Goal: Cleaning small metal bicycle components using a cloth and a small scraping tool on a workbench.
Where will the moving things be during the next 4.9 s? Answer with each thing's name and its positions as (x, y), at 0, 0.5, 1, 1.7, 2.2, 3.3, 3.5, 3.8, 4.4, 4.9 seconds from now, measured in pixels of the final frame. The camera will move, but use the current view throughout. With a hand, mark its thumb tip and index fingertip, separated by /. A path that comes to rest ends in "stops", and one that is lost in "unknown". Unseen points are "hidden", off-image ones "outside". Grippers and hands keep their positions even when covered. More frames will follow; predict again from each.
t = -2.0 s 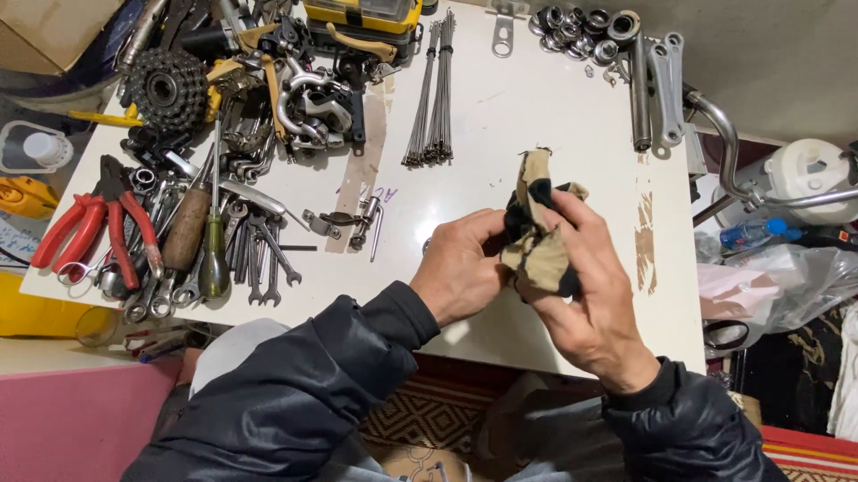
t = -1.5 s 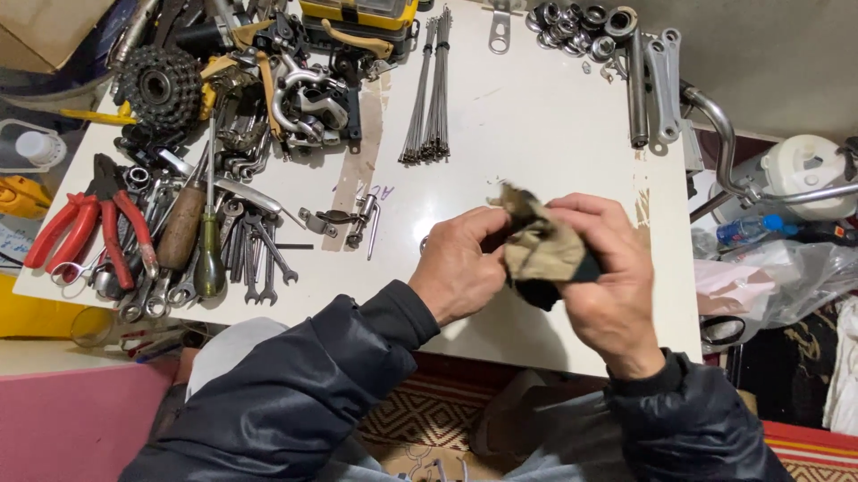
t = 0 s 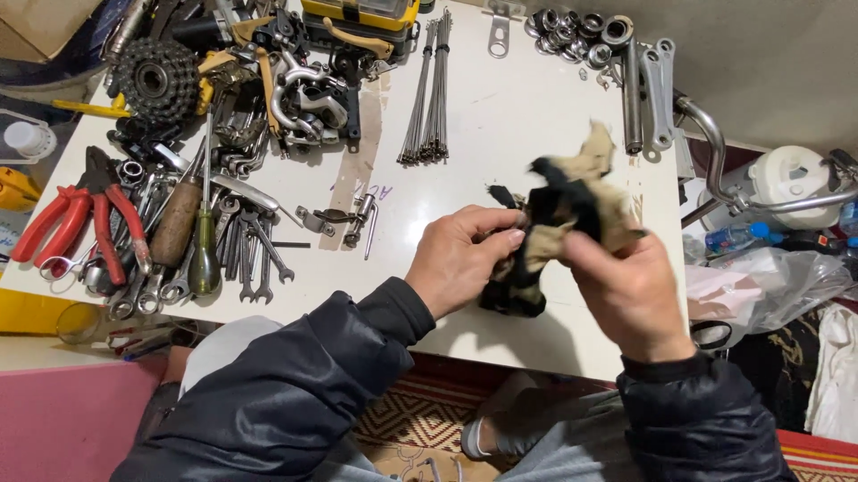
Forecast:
black and tan striped cloth: (563, 214) (536, 228) (547, 241) (548, 245) (547, 235) (544, 275) (544, 269) (544, 272) (547, 270) (534, 269)
small silver metal clamp: (520, 222) (538, 236) hidden hidden hidden hidden hidden hidden hidden hidden
left hand: (513, 241)/(521, 223) (517, 259)/(549, 230) (527, 261)/(555, 246) (517, 252)/(543, 244) (526, 251)/(544, 241) (526, 269)/(537, 252) (525, 264)/(534, 248) (529, 274)/(538, 252) (523, 274)/(539, 258) (515, 243)/(526, 228)
right hand: (568, 246)/(563, 199) (555, 239)/(554, 237) (553, 207)/(551, 204) (541, 244)/(544, 239) (586, 222)/(568, 216) (563, 250)/(547, 223) (562, 244)/(556, 218) (561, 252)/(553, 220) (565, 250)/(552, 214) (581, 229)/(579, 224)

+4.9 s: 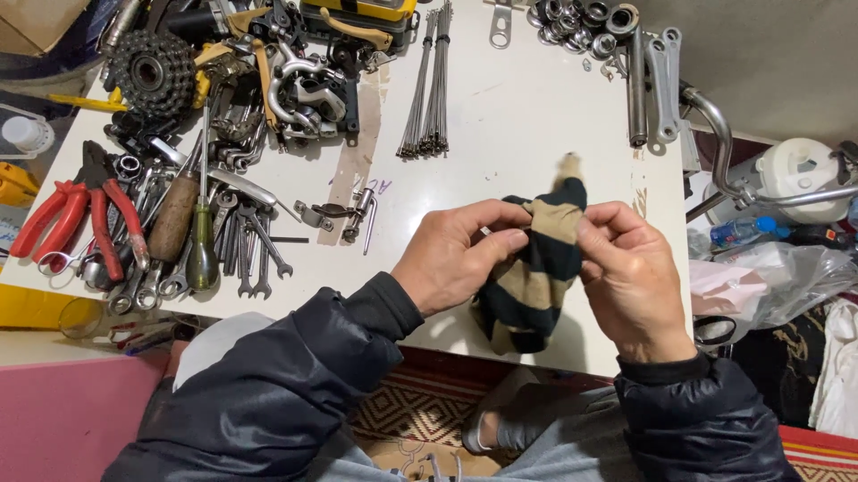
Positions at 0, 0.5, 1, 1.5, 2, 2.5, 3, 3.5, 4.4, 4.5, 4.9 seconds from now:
black and tan striped cloth: (536, 265) (538, 261) (544, 246) (532, 241) (561, 241) (562, 248) (564, 245) (568, 231) (572, 254) (571, 252) (564, 276)
small silver metal clamp: hidden (521, 217) (508, 200) (524, 219) (542, 239) hidden hidden hidden hidden hidden hidden
left hand: (517, 238)/(529, 223) (506, 223)/(509, 210) (500, 222)/(500, 208) (530, 248)/(530, 246) (531, 247)/(539, 244) (542, 263)/(536, 271) (533, 258)/(535, 265) (535, 243)/(541, 245) (550, 270)/(539, 272) (552, 268)/(543, 276) (525, 260)/(528, 263)
right hand: (584, 224)/(582, 220) (518, 275)/(553, 206) (557, 244)/(567, 235) (543, 241)/(556, 210) (604, 209)/(592, 190) (565, 231)/(582, 200) (565, 236)/(574, 206) (573, 227)/(583, 193) (568, 238)/(574, 213) (569, 231)/(573, 209) (555, 259)/(561, 227)

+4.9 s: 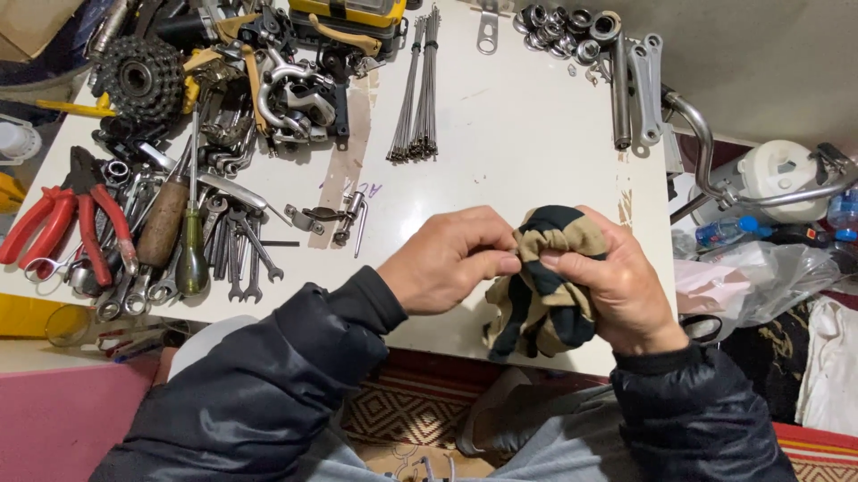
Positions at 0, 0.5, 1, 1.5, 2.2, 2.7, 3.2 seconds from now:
black and tan striped cloth: (550, 274) (559, 245) (558, 246) (552, 241) (558, 233) (555, 240) (538, 234)
small silver metal clamp: hidden (521, 226) (537, 237) (528, 248) (530, 240) (526, 240) (502, 212)
left hand: (512, 259)/(515, 262) (511, 243)/(510, 247) (520, 253)/(521, 255) (524, 257)/(529, 257) (523, 255)/(526, 251) (523, 257)/(525, 253) (489, 195)/(503, 210)
right hand: (541, 258)/(546, 226) (566, 230)/(555, 215) (583, 196)/(593, 189) (550, 225)/(568, 201) (560, 216)/(575, 190) (553, 221)/(568, 197) (522, 251)/(537, 221)

